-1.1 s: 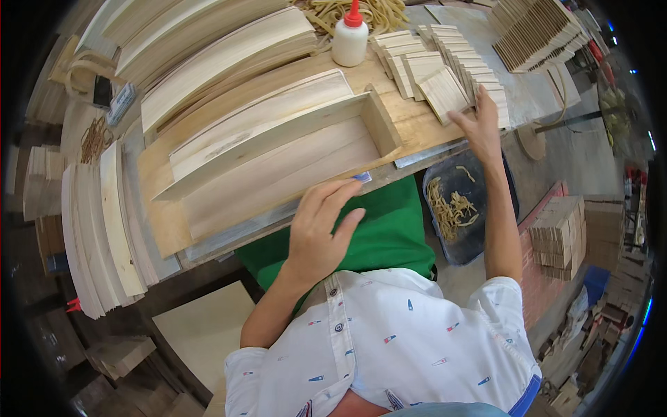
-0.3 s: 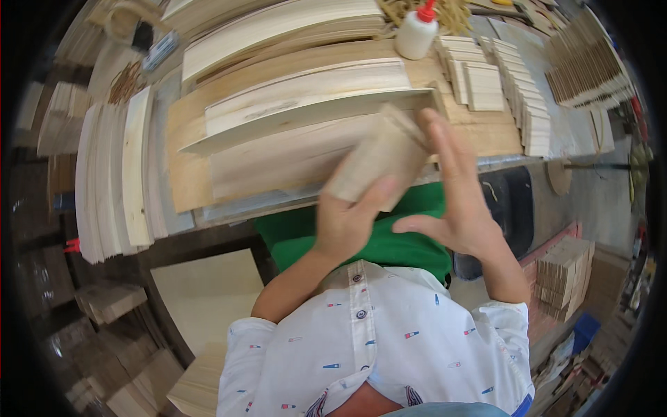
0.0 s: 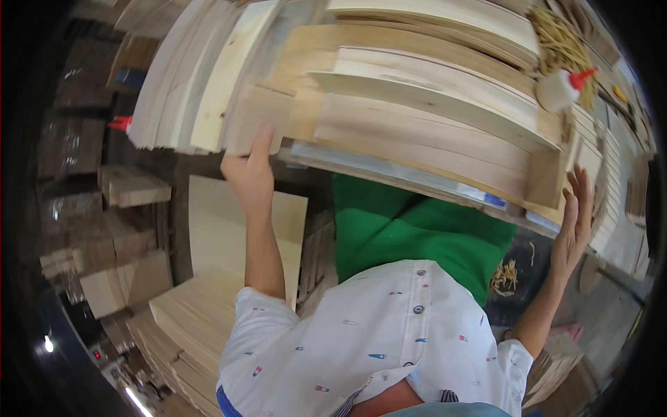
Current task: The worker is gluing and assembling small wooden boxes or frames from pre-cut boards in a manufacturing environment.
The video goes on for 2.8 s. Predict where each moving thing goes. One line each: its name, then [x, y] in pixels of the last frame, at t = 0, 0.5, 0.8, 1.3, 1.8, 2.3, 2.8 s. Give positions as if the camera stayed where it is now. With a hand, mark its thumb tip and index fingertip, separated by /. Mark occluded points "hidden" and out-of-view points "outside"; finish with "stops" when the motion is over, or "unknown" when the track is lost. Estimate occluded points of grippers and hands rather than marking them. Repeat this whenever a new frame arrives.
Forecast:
small wooden end piece: [258, 118] [296, 104] [304, 104] [308, 112] stops
long thin wooden board: [438, 79] [438, 79] [438, 79] [438, 79] [449, 83] outside [472, 51]
left hand: [268, 128]/[266, 123] [304, 111]/[299, 104] [313, 123]/[307, 111] [378, 65]/[376, 25] [402, 82]/[410, 51] outside [398, 11]/outside
right hand: [577, 196]/[582, 169] [568, 188]/[566, 168] [567, 190]/[565, 169] [584, 198]/[580, 176] [583, 231]/[582, 214] [605, 232]/[607, 206] [498, 215]/[483, 75]

